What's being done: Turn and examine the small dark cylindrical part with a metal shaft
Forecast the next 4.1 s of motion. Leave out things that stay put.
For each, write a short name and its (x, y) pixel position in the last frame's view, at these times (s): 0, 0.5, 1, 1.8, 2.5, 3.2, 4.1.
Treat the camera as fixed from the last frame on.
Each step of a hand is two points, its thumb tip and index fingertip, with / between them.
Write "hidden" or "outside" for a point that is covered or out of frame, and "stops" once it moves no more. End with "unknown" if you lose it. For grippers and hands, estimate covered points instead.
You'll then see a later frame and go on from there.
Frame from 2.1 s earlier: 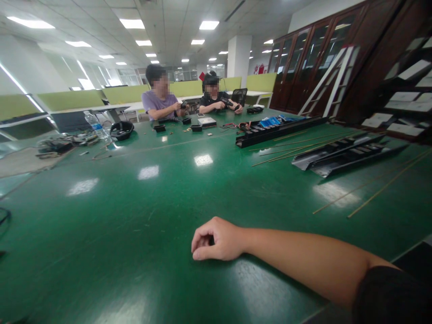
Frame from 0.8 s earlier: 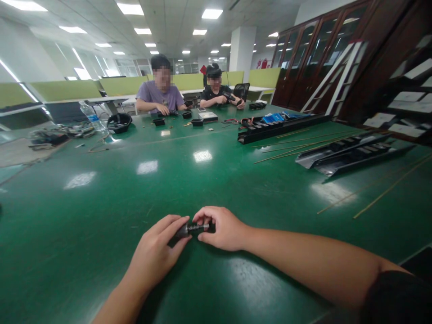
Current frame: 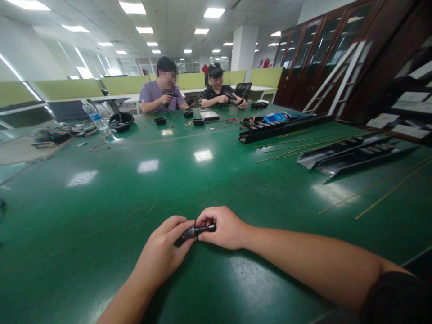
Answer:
dark cylindrical part with metal shaft: (193, 232) (194, 233) (192, 232) (191, 232) (190, 231) (187, 230) (184, 230)
left hand: (193, 237)/(197, 225) (193, 236)/(196, 224) (191, 236)/(195, 224) (189, 235)/(194, 225) (188, 235)/(191, 223) (184, 235)/(187, 222) (182, 234)/(184, 222)

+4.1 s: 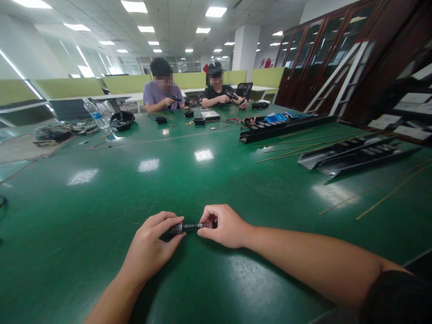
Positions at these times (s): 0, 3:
dark cylindrical part with metal shaft: (184, 229) (197, 235)
left hand: (182, 232)/(185, 220) (199, 242)/(208, 223)

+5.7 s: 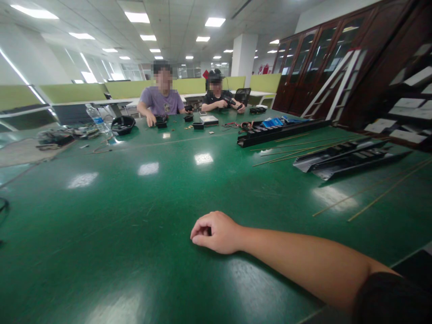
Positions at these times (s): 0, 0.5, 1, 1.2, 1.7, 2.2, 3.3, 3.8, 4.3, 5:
dark cylindrical part with metal shaft: hidden hidden hidden (180, 216) (184, 228) (184, 228) (189, 231) stops
right hand: (194, 242)/(192, 241) (195, 242)/(193, 242) (196, 242)/(192, 241) (196, 242)/(192, 241) (197, 229)/(214, 227) (199, 233)/(198, 216) (194, 237)/(191, 230) (194, 237)/(192, 232) stops

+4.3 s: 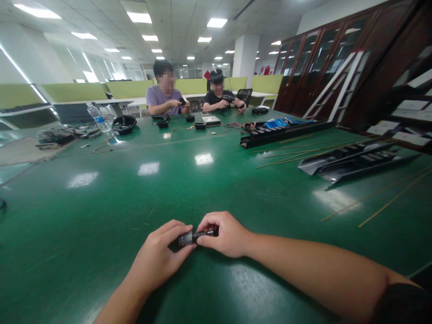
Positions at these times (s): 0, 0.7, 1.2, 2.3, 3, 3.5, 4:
dark cylindrical part with metal shaft: (193, 238) (192, 238) (192, 238) (190, 238) (188, 236) (185, 235) (182, 234)
left hand: (191, 244)/(194, 231) (191, 243)/(194, 231) (189, 243)/(193, 230) (188, 243)/(192, 229) (186, 242)/(189, 229) (183, 241)/(187, 227) (180, 240)/(183, 227)

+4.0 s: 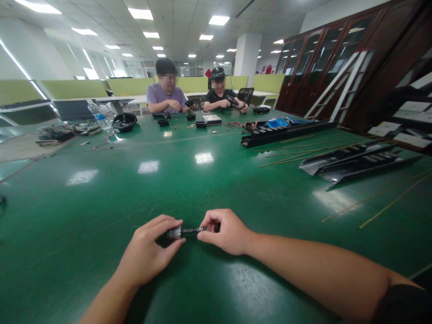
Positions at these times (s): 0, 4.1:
right hand: (199, 237)/(202, 233) (198, 248)/(195, 244)

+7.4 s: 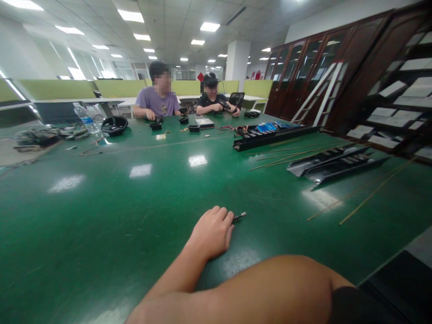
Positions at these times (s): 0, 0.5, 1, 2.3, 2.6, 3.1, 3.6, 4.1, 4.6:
dark cylindrical part with metal shaft: (236, 219) (180, 235) (188, 239) (188, 241) (187, 244) stops
left hand: (231, 228)/(231, 223) (182, 242)/(182, 223) (186, 246)/(188, 236) (187, 248)/(189, 238) (186, 250)/(187, 239) (184, 251)/(186, 238) stops

